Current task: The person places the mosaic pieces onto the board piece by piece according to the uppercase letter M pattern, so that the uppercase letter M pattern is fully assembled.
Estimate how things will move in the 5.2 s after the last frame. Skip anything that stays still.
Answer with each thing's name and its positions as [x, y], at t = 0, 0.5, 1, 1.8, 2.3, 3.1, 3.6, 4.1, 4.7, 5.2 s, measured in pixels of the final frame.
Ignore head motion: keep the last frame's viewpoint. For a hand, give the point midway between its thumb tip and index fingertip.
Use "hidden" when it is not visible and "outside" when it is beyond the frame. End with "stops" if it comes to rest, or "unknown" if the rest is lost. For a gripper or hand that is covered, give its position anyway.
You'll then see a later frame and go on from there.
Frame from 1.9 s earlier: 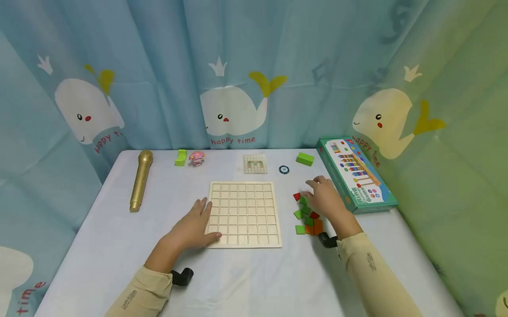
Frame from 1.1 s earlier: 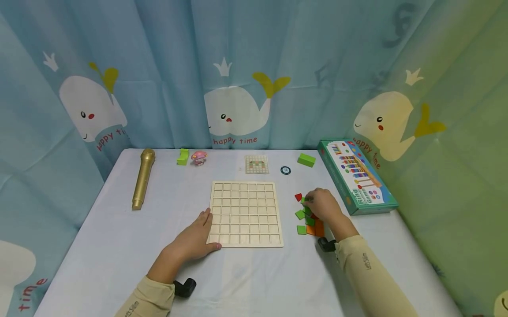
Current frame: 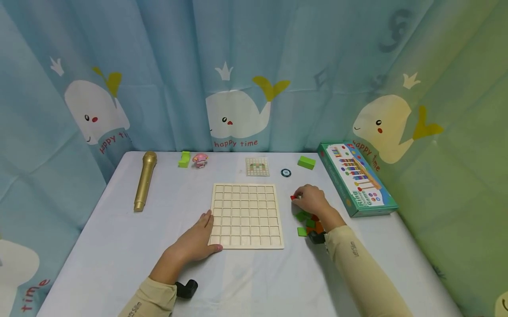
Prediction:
red quarter-circle mosaic piece: [293, 197] [289, 196] [271, 190] [249, 192] [231, 200] [226, 205] stops
right hand: [304, 199] [299, 195] [280, 189] [257, 192] [240, 199] [235, 203] [235, 204] [240, 201] [271, 193] [292, 196]

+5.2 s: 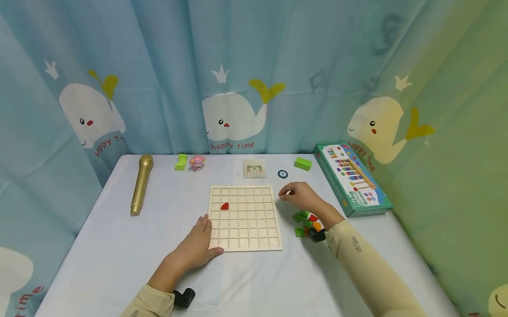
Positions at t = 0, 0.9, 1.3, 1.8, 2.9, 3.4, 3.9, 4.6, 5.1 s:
green square mosaic piece: [301, 203] [301, 203] [301, 203] [301, 203] [286, 195] [275, 193] [265, 193] [251, 197] [243, 200]
right hand: [289, 197] [313, 202] [310, 203] [310, 203] [296, 195] [285, 192] [275, 192] [262, 195] [253, 198]

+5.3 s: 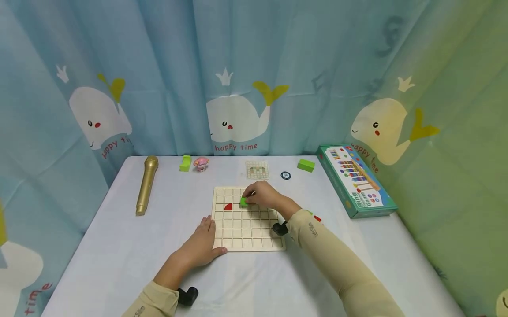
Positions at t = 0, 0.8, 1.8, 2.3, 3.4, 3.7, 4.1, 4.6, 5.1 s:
right hand: [254, 200] [246, 204] [247, 205] [256, 199] [292, 197] [301, 200] [311, 203] [318, 207] [323, 214]

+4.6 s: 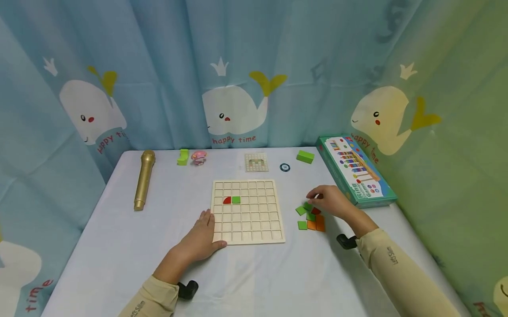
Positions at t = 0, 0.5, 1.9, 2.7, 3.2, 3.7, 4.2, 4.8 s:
orange square mosaic piece: [320, 219] [320, 219] [319, 218] [300, 203] [286, 196] [271, 192] [262, 191] [254, 194]
right hand: [317, 200] [323, 206] [329, 217] [309, 201] [295, 195] [282, 191] [272, 190] [263, 193]

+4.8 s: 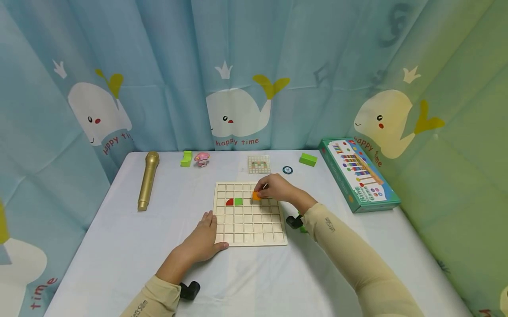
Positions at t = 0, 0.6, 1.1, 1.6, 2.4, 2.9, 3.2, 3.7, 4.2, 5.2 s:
orange square mosaic piece: [256, 195] [250, 199] stops
right hand: [266, 195] [259, 197] [256, 198] [256, 201] [256, 200] [265, 199] [275, 197] [292, 197] [302, 200] [317, 205]

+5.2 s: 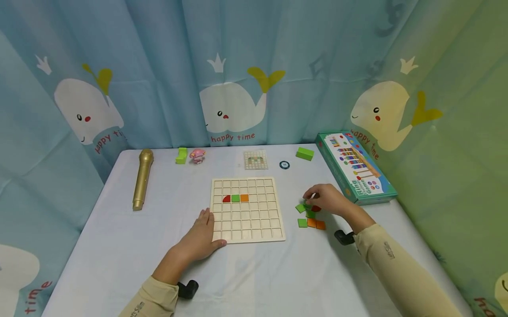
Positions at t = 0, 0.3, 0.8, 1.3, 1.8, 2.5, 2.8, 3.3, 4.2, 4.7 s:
green square mosaic piece: [307, 204] [307, 204] [306, 203] [305, 203] [303, 199] [290, 194] [283, 192] [272, 192] [258, 195] [253, 197]
right hand: [315, 201] [317, 202] [316, 202] [314, 203] [313, 198] [300, 192] [292, 191] [282, 189] [268, 193] [263, 195]

